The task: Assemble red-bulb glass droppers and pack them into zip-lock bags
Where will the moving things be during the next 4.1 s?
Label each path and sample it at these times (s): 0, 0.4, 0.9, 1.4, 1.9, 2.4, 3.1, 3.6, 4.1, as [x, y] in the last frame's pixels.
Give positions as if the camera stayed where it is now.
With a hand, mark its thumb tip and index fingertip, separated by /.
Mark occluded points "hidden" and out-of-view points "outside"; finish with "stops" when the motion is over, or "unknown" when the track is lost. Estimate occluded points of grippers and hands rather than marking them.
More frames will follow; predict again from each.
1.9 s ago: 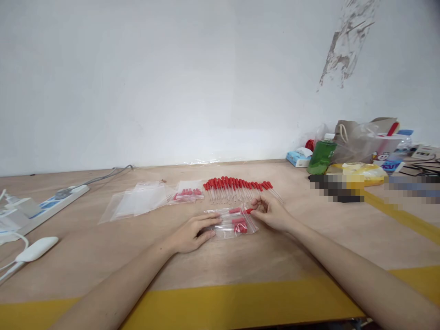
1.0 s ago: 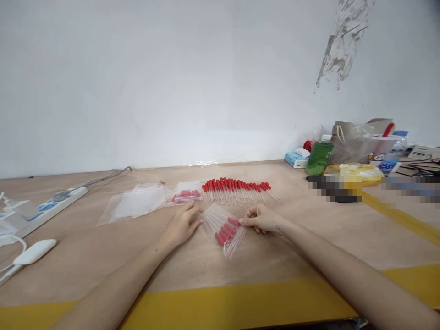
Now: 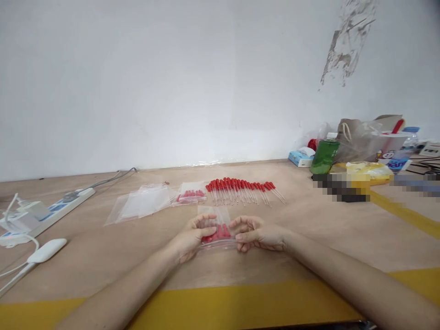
clear zip-lock bag: [216, 228] [193, 182] [193, 190] stops
clear zip-lock bag: [152, 197] [152, 197] [152, 195] [149, 194] [229, 230] [228, 230] [233, 230] stops
red-bulb glass dropper: hidden hidden hidden hidden hidden [274, 192] [266, 206] [247, 223] [235, 231]
left hand: [217, 227]/[214, 214] [196, 183]/[194, 176] [172, 189]/[170, 188] [159, 193]/[160, 190] [214, 240]/[226, 226] [215, 235]/[224, 226] [218, 245]/[226, 228] [219, 245]/[226, 223] [225, 244]/[232, 227]
right hand: [239, 238]/[234, 226] [248, 224]/[246, 220] [249, 222]/[247, 220] [250, 223]/[248, 222] [275, 195]/[275, 196] [271, 193]/[274, 192] [260, 206]/[270, 194] [257, 221]/[258, 218] [247, 231]/[249, 231]

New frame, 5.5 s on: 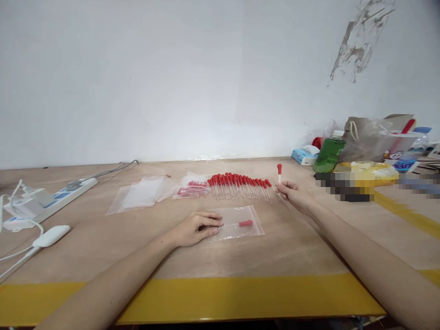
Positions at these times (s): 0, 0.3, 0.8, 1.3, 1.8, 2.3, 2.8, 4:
red-bulb glass dropper: [280, 180] [272, 195] [263, 205] [237, 219] [234, 223] stops
red-bulb glass dropper: hidden hidden [272, 188] [272, 188] [272, 188] [275, 189] [273, 193] [250, 210]
left hand: [218, 231]/[226, 224] [218, 231]/[226, 225] [218, 231]/[225, 216] [219, 234]/[225, 214] [217, 236]/[224, 219] [217, 231]/[225, 223] [217, 234]/[225, 222] [218, 235]/[226, 214]
right hand: [275, 185]/[278, 189] [266, 192]/[268, 195] [261, 201]/[268, 196] [252, 217]/[251, 214] [254, 209]/[257, 216] [279, 192]/[280, 190] [267, 195]/[283, 178] [259, 202]/[262, 203]

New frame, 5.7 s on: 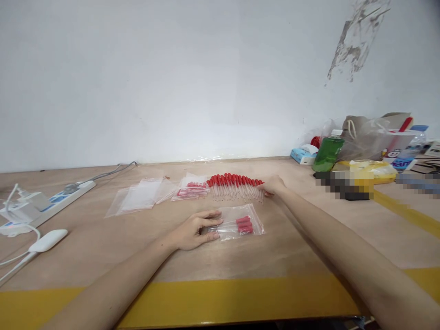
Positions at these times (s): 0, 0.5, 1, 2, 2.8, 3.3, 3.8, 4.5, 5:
red-bulb glass dropper: hidden [266, 186] [269, 188] [255, 206] [234, 214] [228, 215] [228, 215] hidden hidden
red-bulb glass dropper: hidden hidden hidden [261, 187] [261, 187] [261, 187] [269, 186] [246, 208] [228, 214]
left hand: [217, 237]/[225, 221] [218, 236]/[225, 221] [218, 237]/[226, 221] [218, 236]/[225, 215] [219, 235]/[225, 213] [218, 235]/[225, 222] [218, 233]/[225, 218] [218, 233]/[225, 214] [217, 233]/[223, 211]

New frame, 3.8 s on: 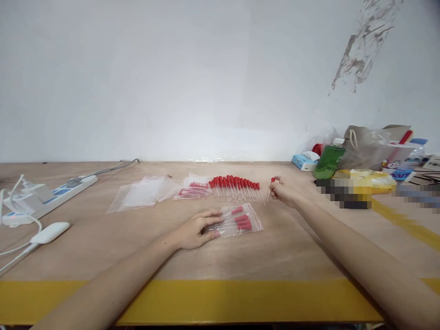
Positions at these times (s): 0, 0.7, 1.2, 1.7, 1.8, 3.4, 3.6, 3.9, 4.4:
clear zip-lock bag: [235, 220] [234, 221] [234, 220] [237, 222] [237, 220] [277, 188] stops
clear zip-lock bag: hidden hidden [161, 188] [161, 188] [161, 188] [220, 212] [219, 214] [222, 219] [221, 220]
red-bulb glass dropper: [270, 190] [248, 210] [231, 215] [233, 216] hidden hidden hidden hidden hidden
red-bulb glass dropper: hidden hidden hidden hidden hidden [258, 191] [260, 194] [266, 200] [259, 208]
right hand: [269, 189]/[270, 180] [253, 207]/[254, 206] [250, 210]/[248, 207] [246, 215]/[252, 218] [249, 211]/[251, 213] [255, 193]/[257, 189] unknown

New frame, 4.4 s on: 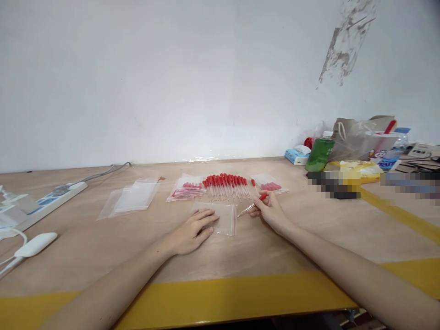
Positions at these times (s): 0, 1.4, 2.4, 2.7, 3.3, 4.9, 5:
clear zip-lock bag: [214, 219] [228, 216] [230, 217] stops
red-bulb glass dropper: [253, 204] [232, 221] [233, 225] stops
red-bulb glass dropper: [256, 188] [256, 188] [263, 190] [265, 198] [242, 212] [233, 222] [233, 222]
right hand: [252, 197]/[260, 194] [246, 215]/[246, 219] [260, 185]/[267, 170] [263, 195]/[273, 187] [250, 209]/[255, 207] [243, 184]/[244, 182] [248, 186]/[247, 181]

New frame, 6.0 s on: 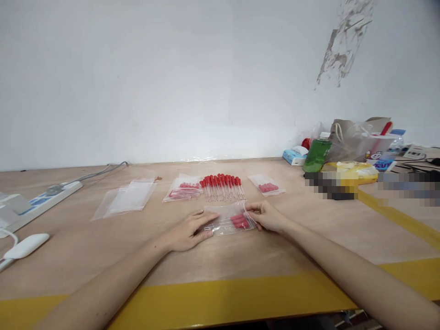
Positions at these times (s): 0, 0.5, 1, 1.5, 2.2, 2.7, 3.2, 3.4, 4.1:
red-bulb glass dropper: [241, 187] [246, 186] [247, 178] [263, 199] [236, 214] [230, 217] [225, 216] hidden hidden
red-bulb glass dropper: hidden hidden hidden [241, 187] [241, 187] [241, 187] [241, 187] [241, 187] [254, 186]
left hand: [212, 233]/[221, 215] [212, 233]/[221, 225] [212, 234]/[221, 219] [212, 233]/[220, 216] [212, 233]/[222, 217] stops
right hand: [244, 215]/[244, 216] [242, 188]/[245, 188] [248, 183]/[250, 172] [262, 196]/[272, 187] [244, 210]/[246, 208] [246, 219]/[244, 218] [249, 212]/[249, 201] [252, 200]/[253, 195] [252, 185]/[253, 174]

